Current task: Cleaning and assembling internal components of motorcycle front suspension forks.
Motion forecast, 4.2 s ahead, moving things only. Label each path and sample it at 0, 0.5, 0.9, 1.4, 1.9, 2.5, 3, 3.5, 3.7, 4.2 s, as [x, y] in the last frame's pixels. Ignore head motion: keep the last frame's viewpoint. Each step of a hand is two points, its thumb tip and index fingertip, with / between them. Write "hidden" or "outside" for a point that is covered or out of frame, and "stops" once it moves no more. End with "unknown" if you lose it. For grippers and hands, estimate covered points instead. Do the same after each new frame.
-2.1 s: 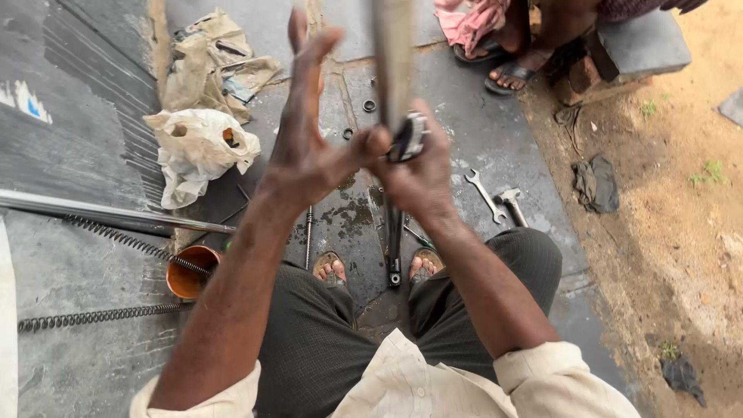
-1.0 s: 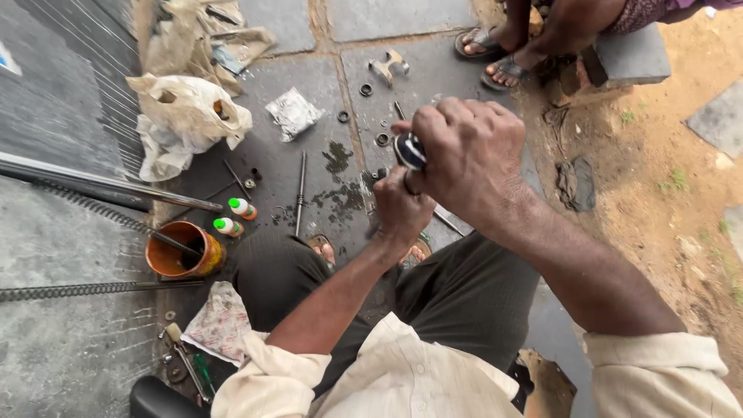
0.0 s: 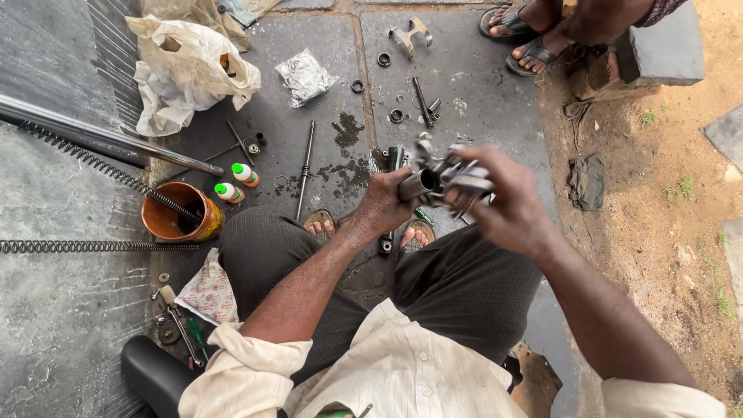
chrome fork tube: [410, 187] [416, 197] [369, 205] [355, 223] hidden hidden [363, 213] [358, 211] [388, 163] [369, 170]
black and white striped cloth: [455, 180] [436, 187] [427, 177] [420, 217] [412, 209] [398, 159] [415, 148] [400, 152] [425, 145] [387, 145]
left hand: [415, 194]/[419, 182] [439, 211]/[436, 195] [431, 173]/[422, 180] [432, 232]/[431, 225] [420, 244]/[413, 233] [402, 171]/[395, 182] [415, 167]/[407, 170] [419, 176]/[410, 174] [403, 165]/[393, 167] [388, 174]/[385, 177]
right hand: [451, 190]/[454, 156] [460, 220]/[438, 199] [416, 198]/[431, 191] [427, 237]/[444, 223] [408, 232]/[430, 225] [385, 184]/[408, 178] [394, 164]/[415, 178] [395, 170]/[418, 179] [418, 129]/[420, 140] [403, 181]/[379, 153]

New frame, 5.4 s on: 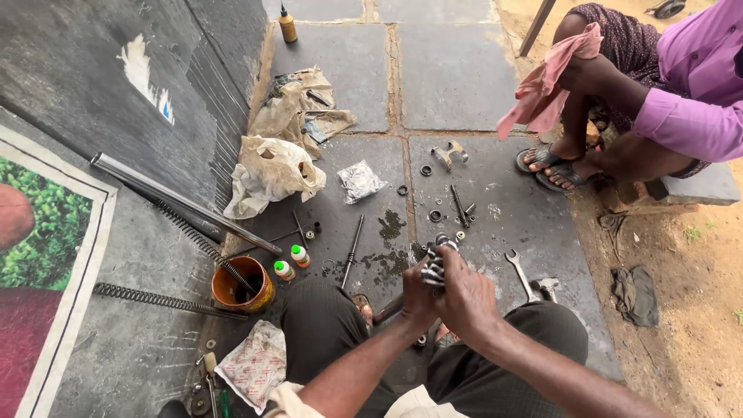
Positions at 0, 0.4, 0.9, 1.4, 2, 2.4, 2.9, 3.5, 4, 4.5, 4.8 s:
chrome fork tube: [395, 307] hidden hidden hidden hidden hidden [420, 277] [391, 329] [392, 273] [318, 181] [400, 211]
black and white striped cloth: [435, 265] [433, 289] [431, 282] [437, 290] [439, 306] [435, 293] [480, 246] [355, 283] [396, 287] [443, 293] [431, 279]
left hand: [453, 272]/[442, 268] [446, 310]/[447, 303] [455, 304]/[447, 284] [442, 323]/[443, 309] [434, 341]/[440, 327] [453, 315]/[449, 292] [449, 280]/[438, 281] [434, 286]/[429, 256] [423, 257]/[406, 272] outside/[171, 23] [388, 61]/[395, 113]
right hand: [455, 284]/[449, 248] [440, 348]/[417, 288] [440, 308]/[425, 272] [437, 350]/[418, 281] [447, 332]/[429, 306] [435, 310]/[437, 285] [499, 278]/[493, 254] [385, 290]/[391, 271] [373, 307]/[377, 301] [428, 300]/[430, 283] [416, 277]/[423, 272]

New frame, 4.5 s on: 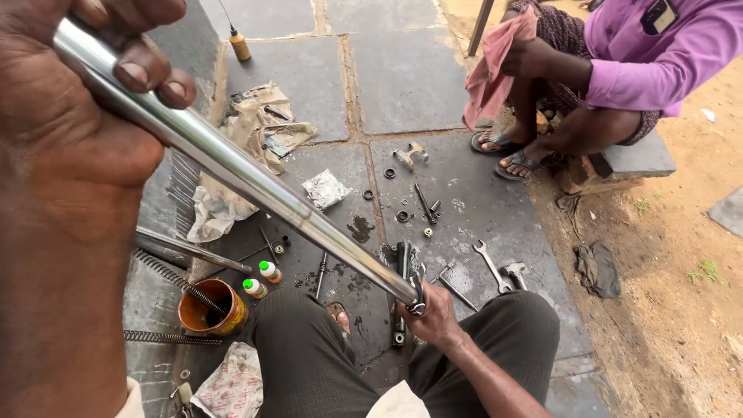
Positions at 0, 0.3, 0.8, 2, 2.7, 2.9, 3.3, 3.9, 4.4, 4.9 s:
chrome fork tube: [273, 197] [359, 220] [308, 211] [344, 238] [310, 215] [286, 198] [316, 233] [315, 216] [330, 223] [343, 239]
black and white striped cloth: [416, 296] [401, 284] [427, 296] [440, 288] [421, 293] [417, 275] [426, 283] [430, 295] [462, 289] [430, 287]
left hand: outside/[84, 49] [314, 77]/[332, 126] [137, 43]/[182, 77] [347, 209]/[349, 217] [345, 208]/[337, 210] [332, 190]/[332, 195] [319, 211]/[331, 219] [326, 204]/[335, 205] [313, 199]/[329, 209] [336, 212]/[358, 213]
right hand: [402, 305]/[403, 288] [386, 283]/[392, 278] [408, 313]/[413, 302] [440, 308]/[432, 296] [432, 263]/[425, 262] [425, 269]/[422, 262] [425, 288]/[419, 281] [432, 286]/[432, 295] [473, 295]/[465, 280] [415, 282]/[424, 271]

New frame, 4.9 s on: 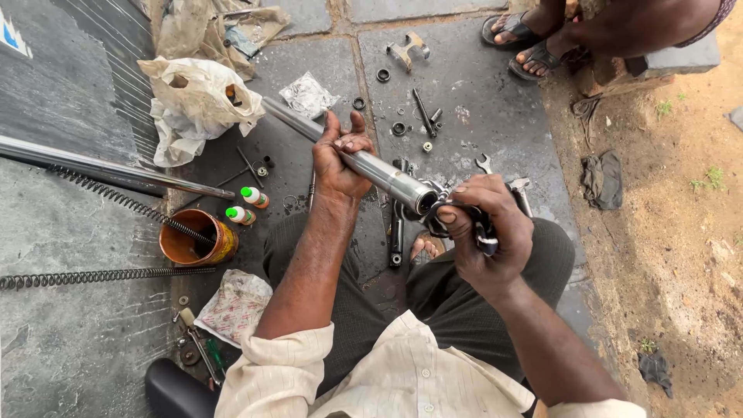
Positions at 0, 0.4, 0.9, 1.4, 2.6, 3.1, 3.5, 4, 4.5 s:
chrome fork tube: [337, 147] [334, 144] [370, 159] [366, 163] [378, 166] [373, 162] [380, 175] [378, 168] [376, 164]
black and white striped cloth: [455, 215] [441, 216] [418, 190] [434, 190] [470, 254] [467, 233] [457, 257] [451, 225] [445, 234]
left hand: [325, 114]/[354, 114] [325, 113]/[352, 116] [382, 137]/[396, 141] [380, 136]/[376, 145] [393, 144]/[406, 147] [391, 142]/[392, 143] [399, 158]/[408, 159] [397, 149]/[397, 152] [397, 149]/[393, 154]
right hand: [436, 210]/[446, 195] [467, 192]/[465, 190] [452, 178]/[423, 177] [446, 201]/[443, 199] [458, 224]/[455, 205] [459, 232]/[466, 212] [466, 219]/[470, 210] [469, 227]/[461, 206] [468, 228]/[461, 209]

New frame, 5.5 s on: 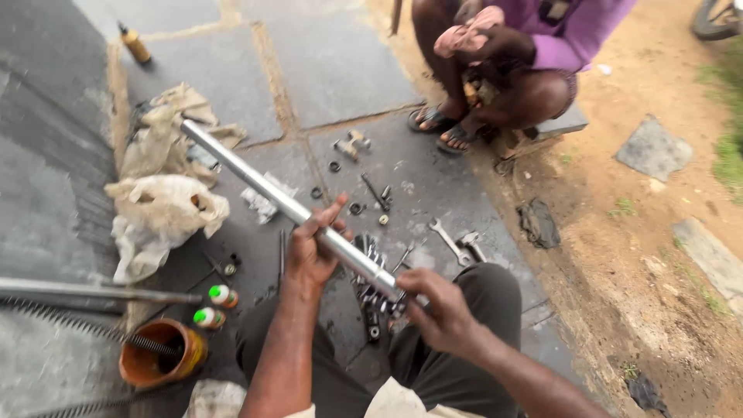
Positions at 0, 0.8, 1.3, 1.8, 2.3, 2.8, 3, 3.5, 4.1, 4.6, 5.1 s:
chrome fork tube: [296, 212] [273, 191] [273, 207] [280, 199] [306, 241] [298, 281] [281, 226] [278, 233] [278, 269] [301, 195] [349, 257]
black and white striped cloth: [381, 296] [392, 350] [414, 324] [390, 350] [386, 365] [394, 364] [401, 329] [387, 316] [392, 342] [429, 241] [405, 257]
left hand: [325, 215]/[321, 213] [320, 221]/[312, 220] [276, 190]/[294, 207] [280, 180]/[286, 185] [281, 271]/[326, 226] [262, 290]/[293, 283] [259, 211]/[269, 202] [242, 199]/[251, 187] [223, 221]/[247, 221] [343, 198]/[334, 211] [370, 256]/[360, 244]
right hand: [408, 301]/[400, 285] [391, 307]/[378, 299] [417, 319]/[412, 294] [406, 323]/[399, 297] [393, 343]/[380, 328] [405, 347]/[390, 331] [418, 316]/[420, 293] [409, 296]/[406, 275] [398, 310]/[388, 296] [455, 229]/[445, 220] [403, 233]/[400, 215]

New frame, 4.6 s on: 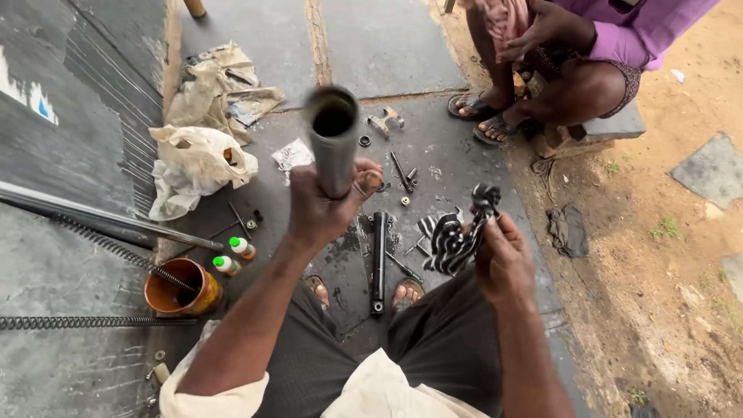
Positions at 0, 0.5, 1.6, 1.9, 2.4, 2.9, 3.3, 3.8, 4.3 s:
chrome fork tube: [334, 168] [377, 238] [388, 262] [392, 267] [385, 254] [390, 251] [382, 248] [391, 253] [392, 253]
black and white striped cloth: [460, 232] [430, 243] [406, 262] [413, 252] [403, 244] [434, 276] [407, 256] stops
left hand: [375, 176]/[365, 188] [397, 240]/[389, 226] [407, 270]/[403, 255] [405, 270]/[404, 259] [405, 262]/[397, 248] [408, 260]/[396, 250] [402, 254]/[394, 247] [399, 256]/[396, 252] [402, 257]/[396, 255]
right hand: [489, 223]/[480, 213] [432, 219]/[431, 200] [412, 272]/[401, 258] [406, 259]/[408, 240] [395, 268]/[403, 244] [402, 258]/[402, 248] [405, 247]/[402, 229] [418, 258]/[409, 242] [408, 264]/[415, 255]

